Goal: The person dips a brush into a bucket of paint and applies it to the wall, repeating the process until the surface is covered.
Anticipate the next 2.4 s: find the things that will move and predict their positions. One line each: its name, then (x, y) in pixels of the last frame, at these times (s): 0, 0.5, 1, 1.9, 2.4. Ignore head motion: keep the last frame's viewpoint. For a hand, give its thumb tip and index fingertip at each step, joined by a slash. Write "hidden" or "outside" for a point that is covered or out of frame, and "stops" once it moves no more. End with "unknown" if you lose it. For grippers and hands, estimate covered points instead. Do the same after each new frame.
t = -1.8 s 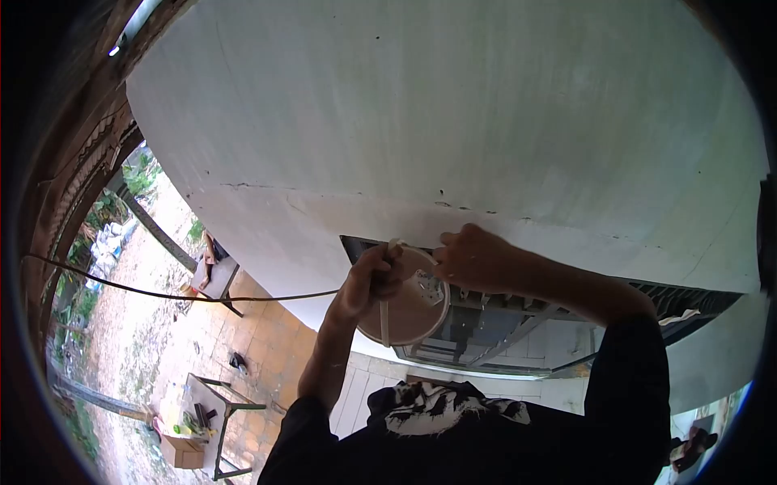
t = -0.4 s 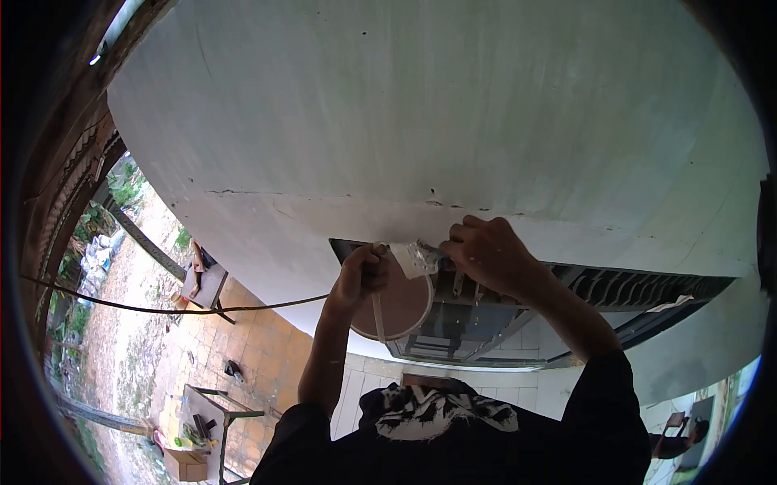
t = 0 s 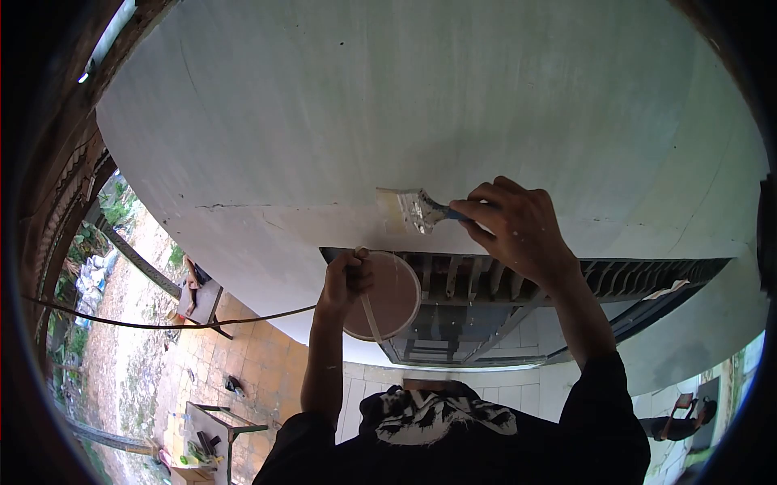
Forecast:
paintbrush with blue handle: (430, 211) (437, 229) (443, 326) (480, 314) (597, 238)
small paint bucket: (379, 295) (380, 299) (403, 316) (435, 304) (448, 306)
left hand: (357, 258)/(363, 256) (361, 262)/(365, 262) (385, 290)/(387, 288) (417, 276)/(420, 277) (418, 277)/(424, 276)
right hand: (469, 223)/(460, 207) (474, 252)/(469, 231) (473, 340)/(463, 325) (501, 334)/(492, 316) (602, 271)/(609, 251)

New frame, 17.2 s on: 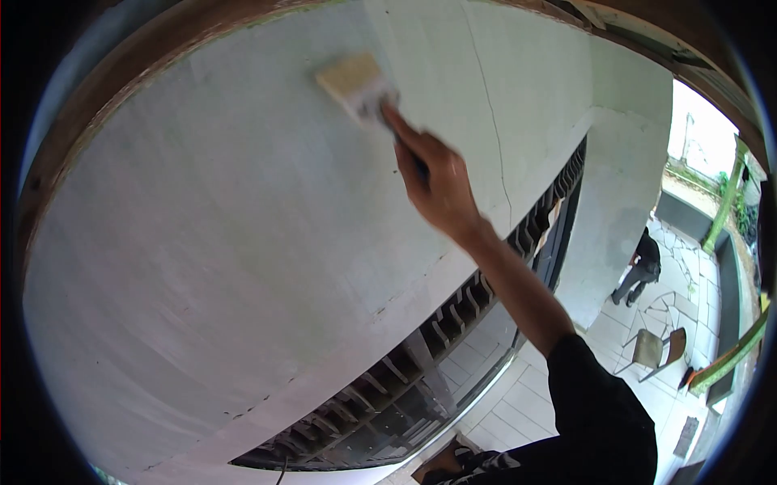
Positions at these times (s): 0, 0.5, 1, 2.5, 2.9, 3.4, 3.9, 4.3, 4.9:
paintbrush with blue handle: (379, 107) (423, 267) (376, 383) hidden (270, 482) (222, 446) (297, 461) (317, 473) (324, 477)
right hand: (405, 152)/(395, 112) (435, 292)/(429, 270) (395, 391)/(383, 378) outside (279, 471)/(275, 469) (253, 448)/(236, 441) (329, 463)/(309, 455) (351, 476)/(326, 470) (352, 478)/(334, 472)

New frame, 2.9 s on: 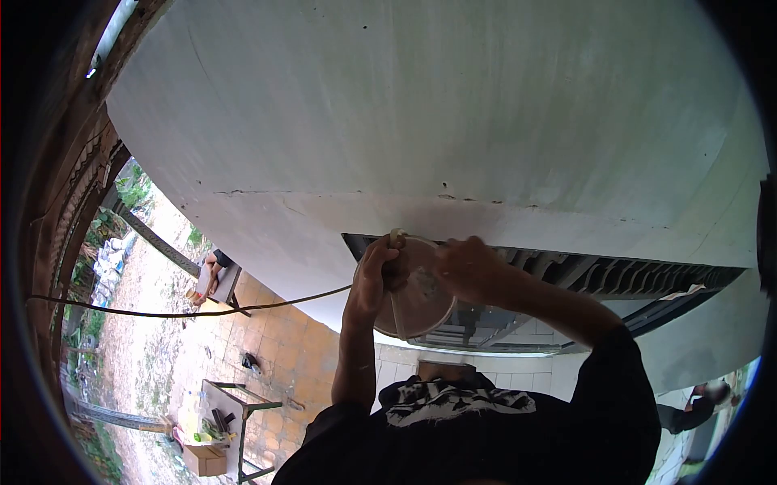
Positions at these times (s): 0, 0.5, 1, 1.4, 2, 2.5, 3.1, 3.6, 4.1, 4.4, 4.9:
paintbrush with blue handle: (424, 283) (488, 210) (467, 280) (454, 304) (458, 313) (470, 302) (415, 88) (398, 106) (419, 125) (410, 166) (421, 208)
small paint bucket: (406, 287) (416, 280) (413, 283) (409, 295) (415, 299) (425, 302) (379, 322) (351, 334) (353, 330) stops
left hand: (391, 244)/(398, 248) (396, 240)/(403, 244) (395, 252)/(401, 255) (392, 266)/(398, 268) (395, 272)/(403, 274) (392, 275)/(400, 275) (353, 302)/(360, 301) (325, 313)/(332, 312) stops
right hand: (450, 277)/(447, 273) (530, 235)/(524, 216) (494, 303)/(489, 283) (478, 328)/(470, 307) (480, 332)/(476, 314) (489, 323)/(494, 305) (422, 130)/(414, 118) (398, 143)/(389, 136) (415, 167)/(411, 169) (410, 200)/(407, 196) (417, 232)/(415, 232)

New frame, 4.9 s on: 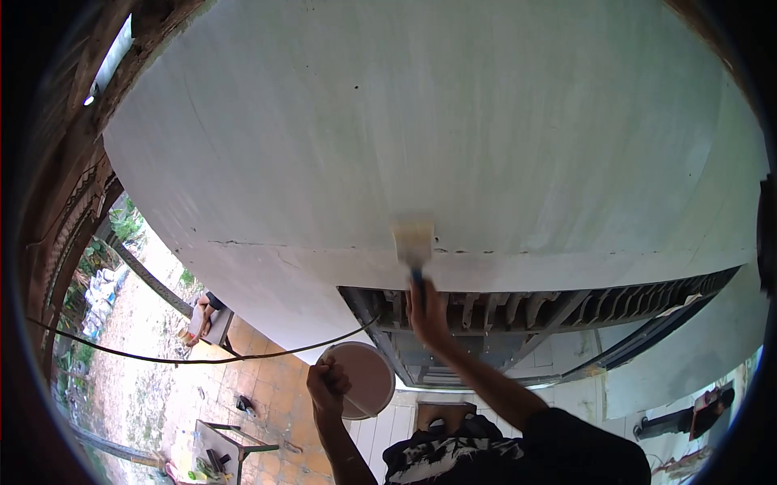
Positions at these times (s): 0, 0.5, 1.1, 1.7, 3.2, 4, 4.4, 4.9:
paintbrush with blue handle: (415, 262) (467, 291) (379, 339) hidden (405, 326) (390, 354) (344, 280) (274, 94)
small paint bucket: (356, 381) (356, 381) (362, 358) (364, 366) (357, 353) (341, 361) (333, 364) (328, 372)
left hand: (323, 364)/(330, 363) (329, 360)/(333, 361) (332, 329)/(340, 329) (344, 324)/(353, 324) (326, 322)/(334, 323) (315, 332)/(322, 332) (305, 335)/(313, 335) (300, 345)/(308, 343)
right hand: (412, 286)/(410, 286) (482, 317)/(481, 300) (404, 329)/(393, 324) (375, 348)/(376, 345) (428, 322)/(430, 313) (414, 368)/(399, 358) (368, 310)/(348, 307) (291, 123)/(263, 127)

